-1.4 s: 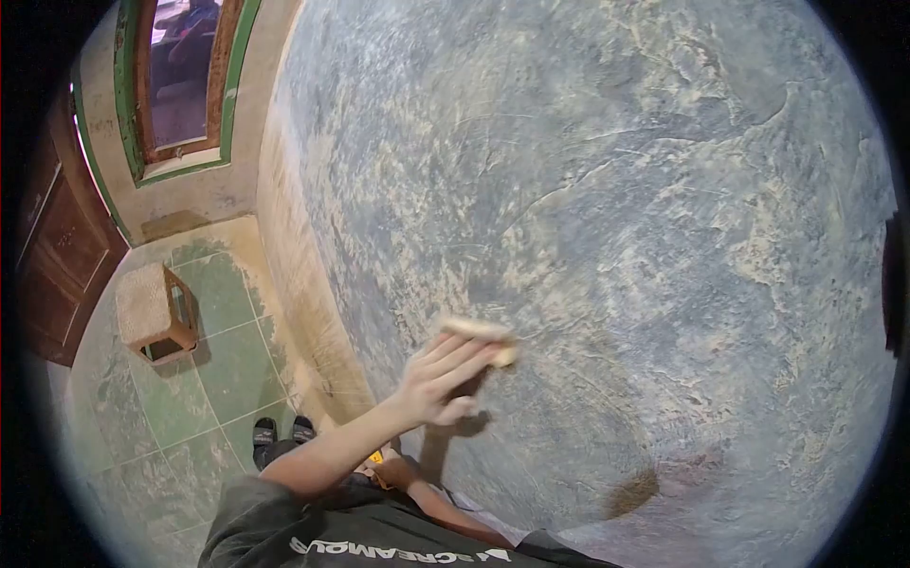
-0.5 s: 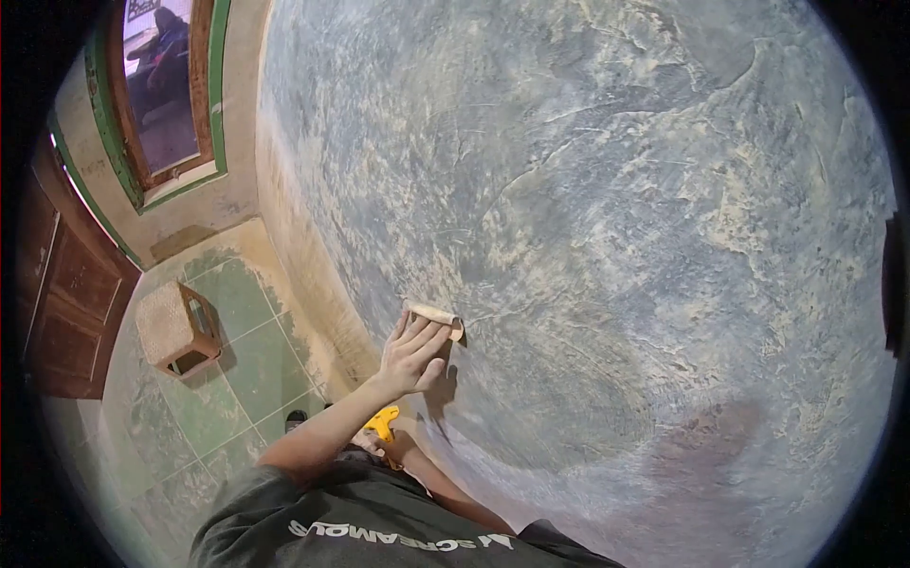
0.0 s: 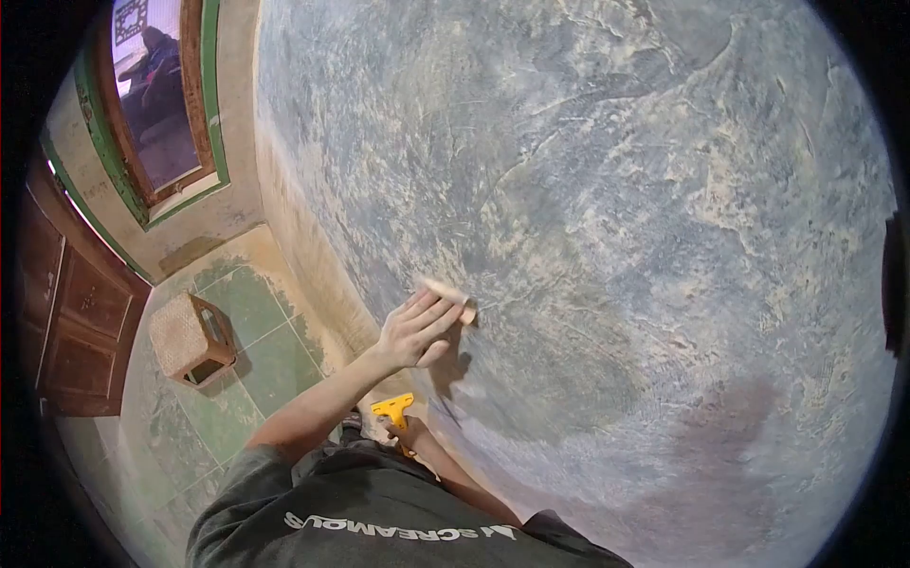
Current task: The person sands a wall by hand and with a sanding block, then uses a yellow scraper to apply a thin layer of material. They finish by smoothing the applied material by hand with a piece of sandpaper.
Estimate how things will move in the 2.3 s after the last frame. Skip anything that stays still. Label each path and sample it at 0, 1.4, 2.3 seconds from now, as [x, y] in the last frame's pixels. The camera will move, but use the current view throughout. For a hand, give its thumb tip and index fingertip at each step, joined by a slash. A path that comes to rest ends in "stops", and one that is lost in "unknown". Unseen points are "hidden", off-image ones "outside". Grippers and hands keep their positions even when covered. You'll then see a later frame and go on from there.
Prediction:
folded piece of sandpaper: [449, 295] [478, 377] [496, 417]
yellow scraper: [395, 410] [404, 447] [438, 452]
left hand: [454, 334]/[465, 301] [476, 408]/[485, 376] [507, 444]/[503, 415]
right hand: [382, 424]/[391, 432] [386, 443]/[394, 443] [432, 469]/[436, 455]

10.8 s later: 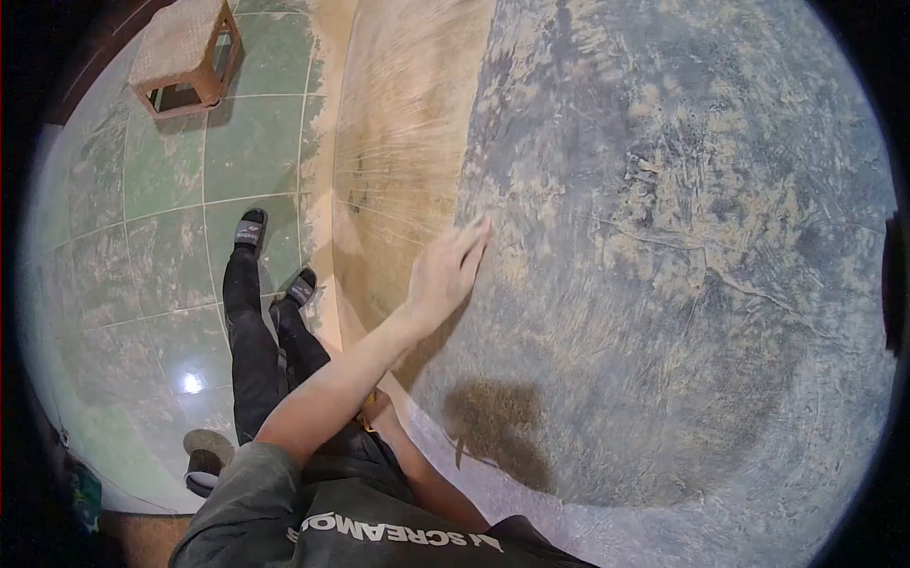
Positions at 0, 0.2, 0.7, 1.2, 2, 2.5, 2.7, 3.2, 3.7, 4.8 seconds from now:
folded piece of sandpaper: [471, 229] [483, 247] [474, 220] [488, 249] [497, 260] [525, 218] [525, 225] [524, 208] [527, 199] [528, 217]
yellow scraper: [373, 398] [373, 397] [373, 393] hidden hidden [388, 379] [383, 382] [379, 378] [386, 370] [389, 371]
left hand: [482, 245]/[485, 223] [488, 257]/[491, 235] [486, 238]/[488, 219] [499, 272]/[504, 247] [508, 277]/[513, 252] [534, 247]/[542, 215] [529, 258]/[541, 230] [538, 238]/[548, 214] [536, 236]/[544, 216] [537, 242]/[547, 225]
right hand: [355, 388]/[359, 399] [354, 389]/[360, 396] [355, 385]/[360, 393] [363, 387]/[367, 393] [364, 384]/[369, 385] [370, 382]/[372, 394] [369, 386]/[372, 398] [366, 382]/[370, 396] [372, 375]/[376, 389] [367, 375]/[373, 384]

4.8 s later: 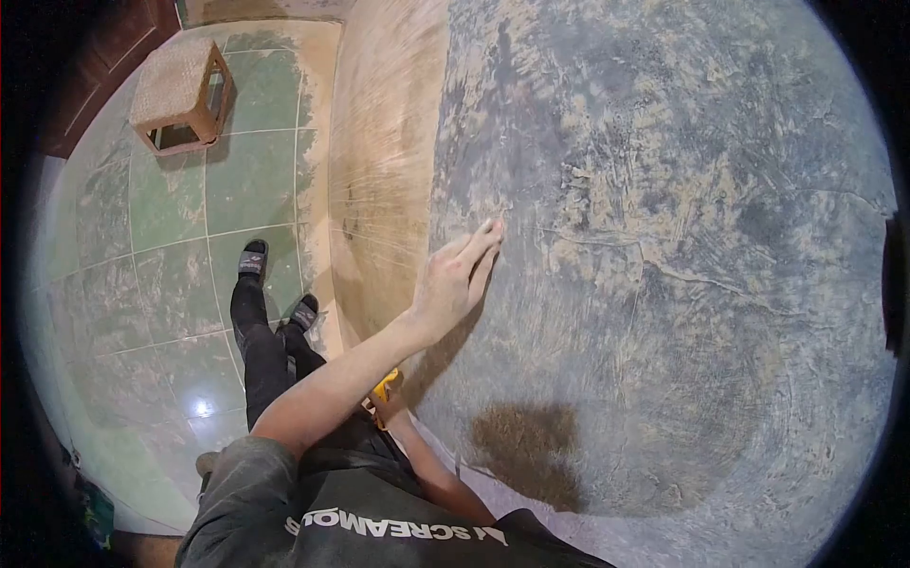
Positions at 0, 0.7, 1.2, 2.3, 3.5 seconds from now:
folded piece of sandpaper: [481, 233] [479, 226] [481, 237] [480, 260] [478, 248]
left hand: [490, 255]/[498, 239] [492, 249]/[497, 232] [491, 252]/[495, 236] [494, 294]/[501, 273] [487, 256]/[494, 239]

